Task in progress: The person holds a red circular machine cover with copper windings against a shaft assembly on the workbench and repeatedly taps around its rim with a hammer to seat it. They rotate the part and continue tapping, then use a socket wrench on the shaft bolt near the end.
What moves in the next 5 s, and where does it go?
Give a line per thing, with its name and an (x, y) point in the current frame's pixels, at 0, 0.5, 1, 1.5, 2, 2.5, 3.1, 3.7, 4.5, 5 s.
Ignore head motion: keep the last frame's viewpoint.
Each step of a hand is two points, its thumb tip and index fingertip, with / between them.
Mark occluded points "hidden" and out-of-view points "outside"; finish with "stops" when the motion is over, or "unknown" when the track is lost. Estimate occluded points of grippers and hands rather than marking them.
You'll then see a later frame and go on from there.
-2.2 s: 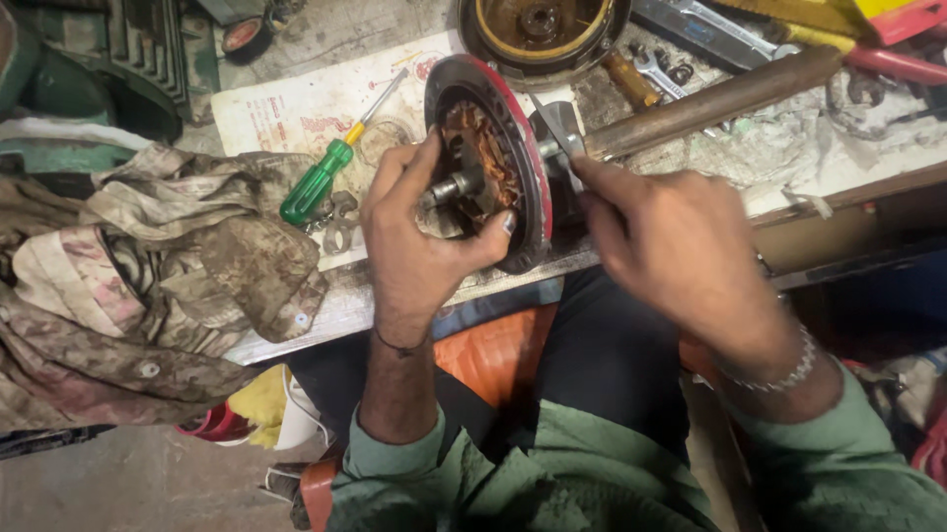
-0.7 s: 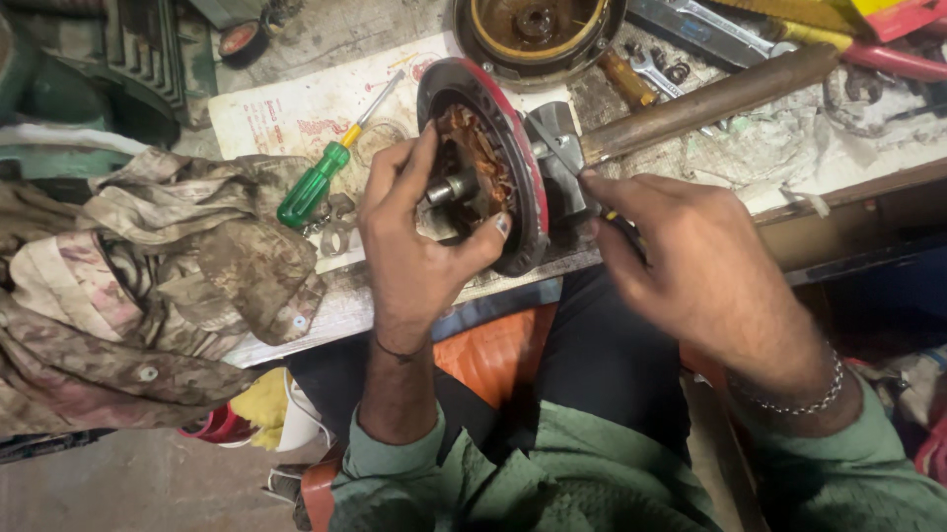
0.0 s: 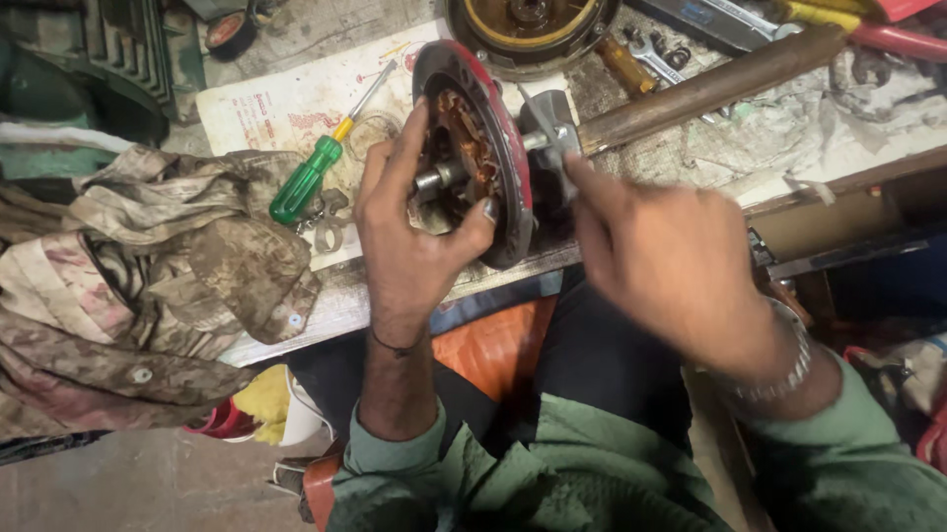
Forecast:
thin metal file: (552, 137) (548, 162) (538, 180) (555, 137) (538, 136) (544, 152) (547, 157) (541, 157) (545, 176) (549, 171)
right hand: (576, 213)/(569, 162) (581, 225)/(569, 177) (567, 228)/(552, 174) (574, 221)/(571, 165) (560, 221)/(548, 158) (569, 223)/(560, 172) (567, 223)/(559, 166) (569, 220)/(557, 166) (570, 227)/(560, 174) (577, 221)/(562, 173)

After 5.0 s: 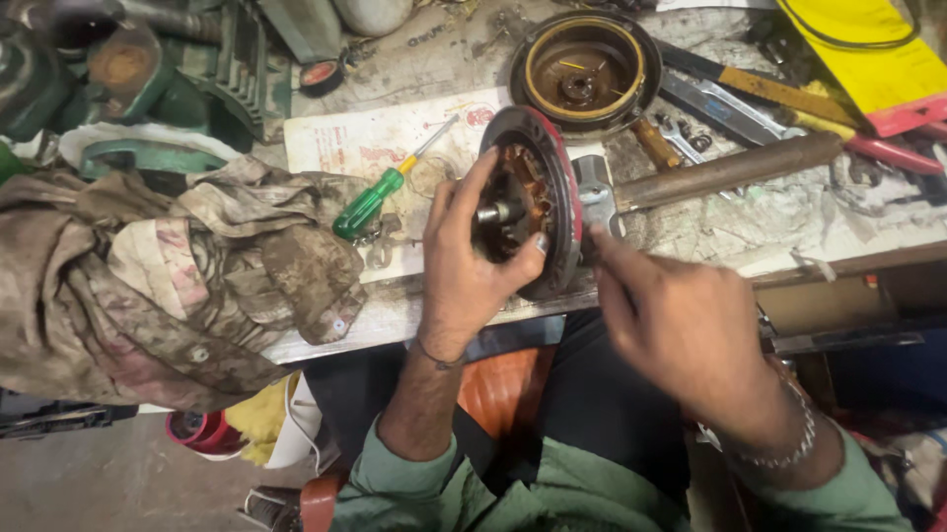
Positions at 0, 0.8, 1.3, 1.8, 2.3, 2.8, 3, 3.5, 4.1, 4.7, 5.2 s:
thin metal file: (586, 219) (588, 215) (595, 193) (594, 192) (595, 192) (604, 211) (591, 219) (589, 219) (589, 215) (603, 191) (616, 190)
right hand: (607, 266)/(598, 222) (602, 268)/(598, 222) (607, 257)/(607, 215) (615, 259)/(612, 225) (611, 260)/(607, 221) (609, 250)/(609, 216) (607, 264)/(606, 228) (606, 267)/(604, 225) (606, 267)/(605, 224) (608, 256)/(608, 219) (631, 249)/(634, 216)

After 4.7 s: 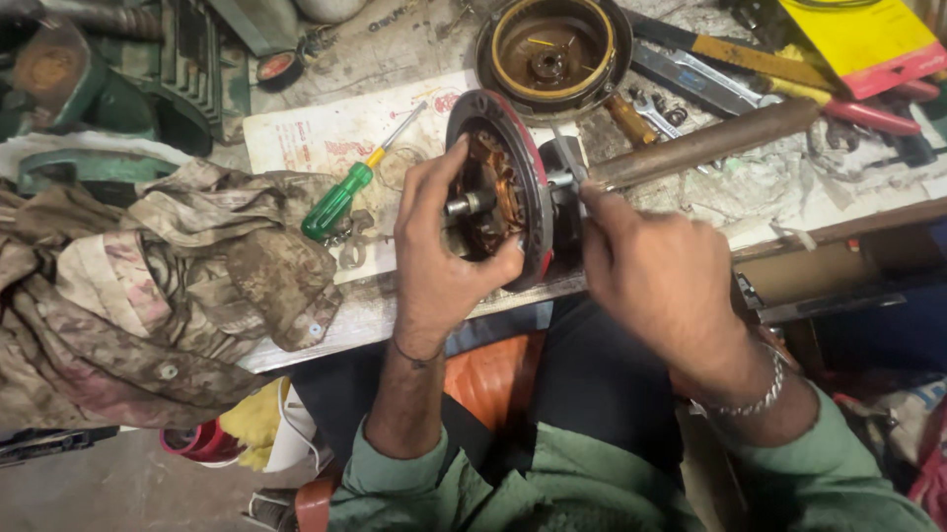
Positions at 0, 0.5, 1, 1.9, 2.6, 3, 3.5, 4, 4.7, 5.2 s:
right hand: (586, 241)/(585, 203) (609, 232)/(612, 198) (597, 234)/(597, 201) (605, 245)/(601, 210) (597, 238)/(595, 200) (597, 247)/(594, 209) (595, 240)/(595, 207) (590, 232)/(590, 198) (591, 237)/(589, 200) (601, 239)/(597, 205)

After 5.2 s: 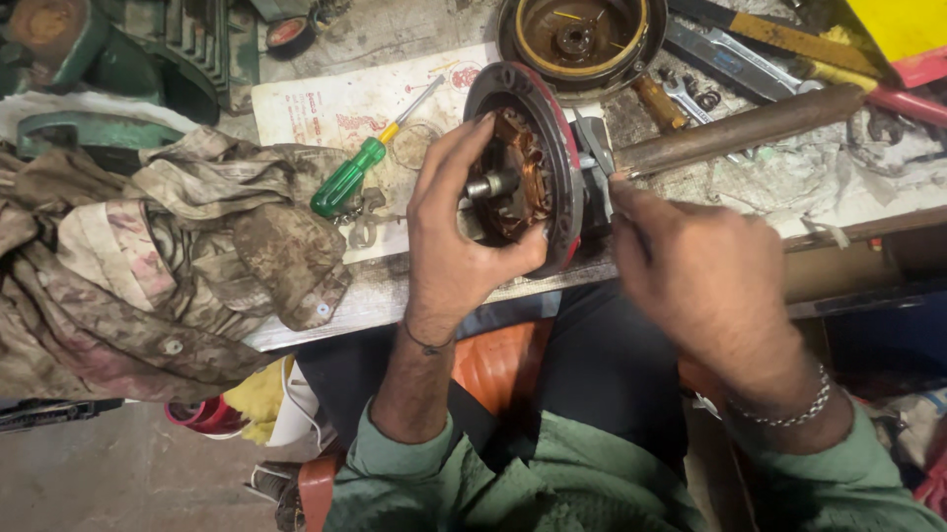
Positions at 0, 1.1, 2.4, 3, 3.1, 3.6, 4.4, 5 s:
red motor cover with copper windings and shaft: hidden (504, 180) (503, 182) (499, 181) (492, 182) (496, 185) (490, 190) (478, 200)
thin metal file: (607, 168) (598, 91) stops
left hand: (536, 226)/(492, 120) (499, 246)/(456, 122) (496, 245)/(459, 123) (484, 246)/(454, 124) (477, 248)/(447, 123) (482, 248)/(447, 124) (476, 257)/(448, 131) (471, 278)/(446, 136)
right hand: (622, 227)/(620, 192) (588, 162)/(597, 153) (575, 194)/(584, 160) (571, 194)/(580, 158) (570, 193)/(573, 158) (578, 187)/(574, 158) (578, 199)/(571, 166) (587, 206)/(590, 175)

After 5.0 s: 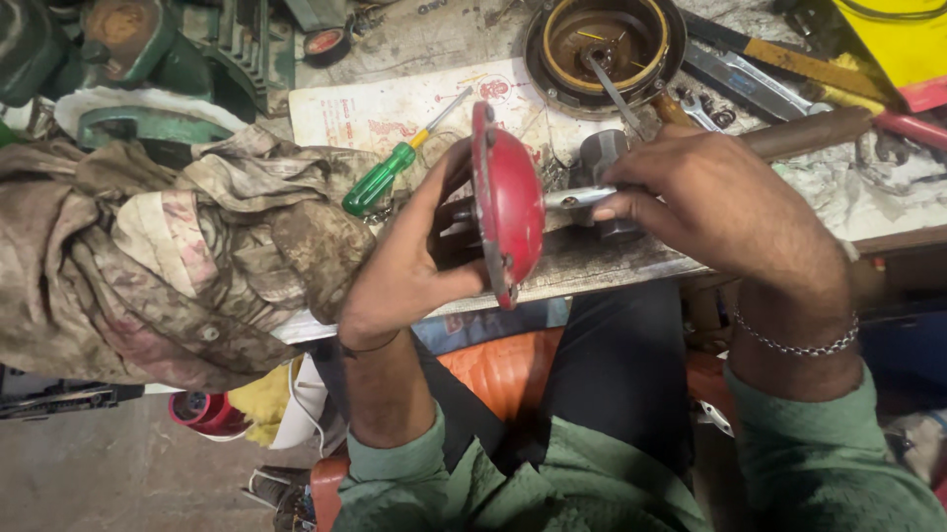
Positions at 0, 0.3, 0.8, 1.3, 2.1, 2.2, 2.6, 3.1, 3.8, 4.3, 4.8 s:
red motor cover with copper windings and shaft: (506, 204) (486, 206) (495, 204) (500, 205) (504, 203) (503, 204) (506, 206) (506, 204) (506, 200) (501, 197) (499, 192)
left hand: (499, 278)/(479, 141) (479, 268)/(454, 140) (487, 268)/(453, 137) (485, 235)/(476, 160) (489, 235)/(476, 160) (488, 238)/(475, 162) (485, 237)/(476, 165) (488, 236)/(478, 164) (487, 231)/(473, 159) (488, 226)/(471, 151) (454, 216)/(462, 194)
right hand: (611, 213)/(614, 184) (589, 209)/(605, 174) (610, 204)/(616, 172) (612, 206)/(614, 176) (592, 213)/(594, 168) (586, 212)/(593, 175) (585, 205)/(594, 188) (576, 197)/(600, 201) (580, 210)/(585, 179) (580, 208)/(573, 162) (586, 198)/(577, 158)

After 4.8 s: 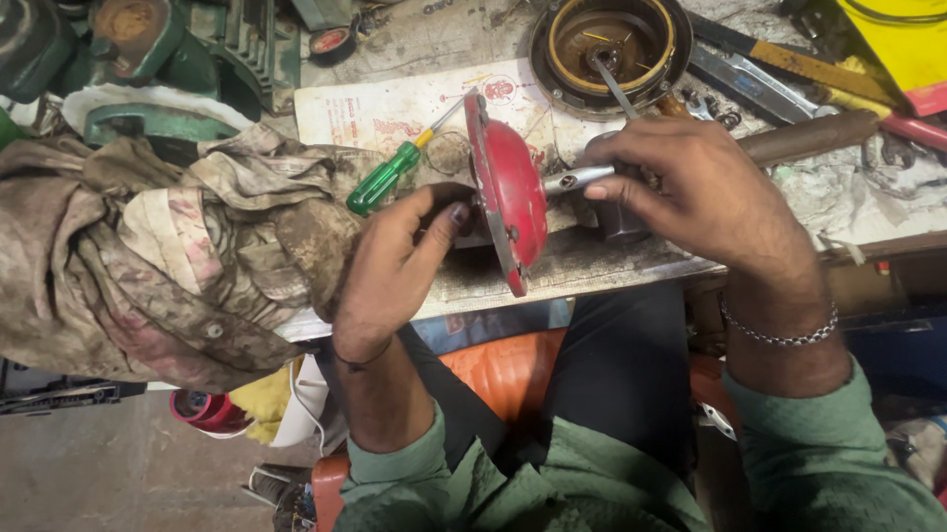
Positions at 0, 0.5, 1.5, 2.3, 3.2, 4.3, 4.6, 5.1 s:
red motor cover with copper windings and shaft: (506, 192) (511, 193) (514, 191) (526, 191) (505, 186) stops
left hand: (461, 215)/(469, 194) (476, 217)/(478, 187) (474, 200)/(466, 163) (499, 223)/(487, 145) (486, 197)/(464, 136) stops
right hand: (594, 199)/(586, 159) (603, 195)/(585, 160) (588, 199)/(584, 164) (610, 203)/(587, 174) (592, 179)/(567, 162) (575, 193)/(585, 161) (581, 200)/(587, 165) (593, 188)/(584, 157)

